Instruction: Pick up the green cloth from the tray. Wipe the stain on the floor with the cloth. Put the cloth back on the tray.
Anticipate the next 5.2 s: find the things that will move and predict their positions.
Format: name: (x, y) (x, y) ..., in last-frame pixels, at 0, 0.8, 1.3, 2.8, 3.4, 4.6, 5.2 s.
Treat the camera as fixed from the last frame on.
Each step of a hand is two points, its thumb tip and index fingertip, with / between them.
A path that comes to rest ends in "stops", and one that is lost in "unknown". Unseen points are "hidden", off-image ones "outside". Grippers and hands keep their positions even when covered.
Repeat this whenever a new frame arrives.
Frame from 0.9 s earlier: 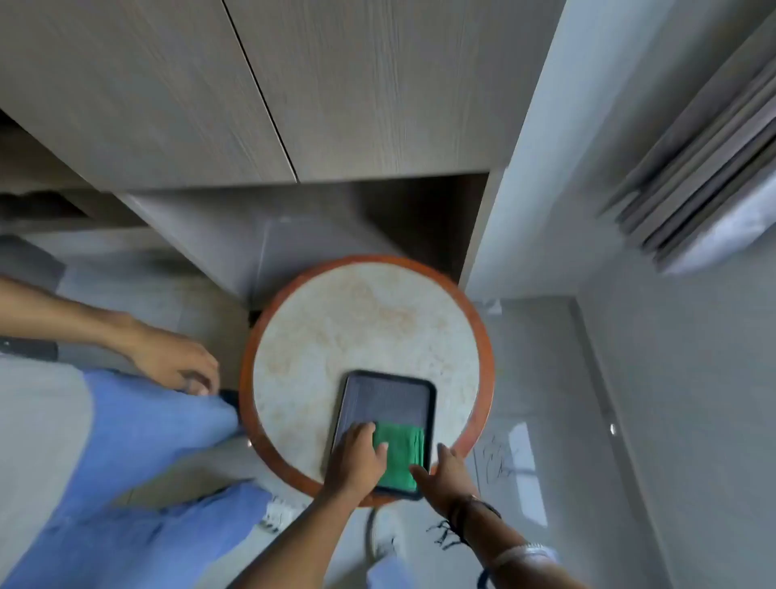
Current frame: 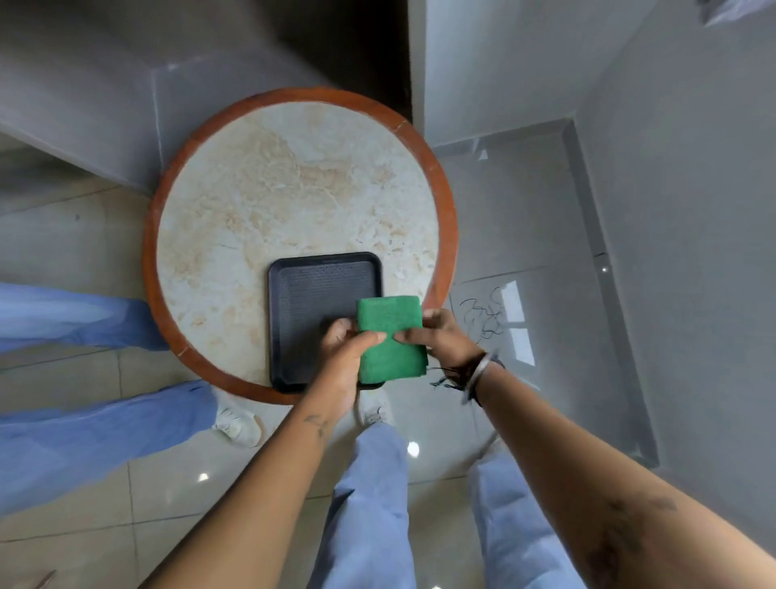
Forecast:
folded green cloth: (392, 339) (495, 334) (492, 333) (476, 328) (488, 337) (504, 337) (481, 351)
left hand: (392, 337)/(383, 327) (454, 357)/(446, 316) (442, 359)/(441, 313) (441, 344)/(442, 313) (441, 340)/(443, 313) (480, 360)/(469, 359) (449, 356)/(450, 355)
right hand: (404, 341)/(413, 328) (480, 359)/(493, 338) (484, 350)/(490, 334) (484, 354)/(474, 332) (486, 360)/(479, 336) (511, 349)/(510, 344) (470, 356)/(468, 344)

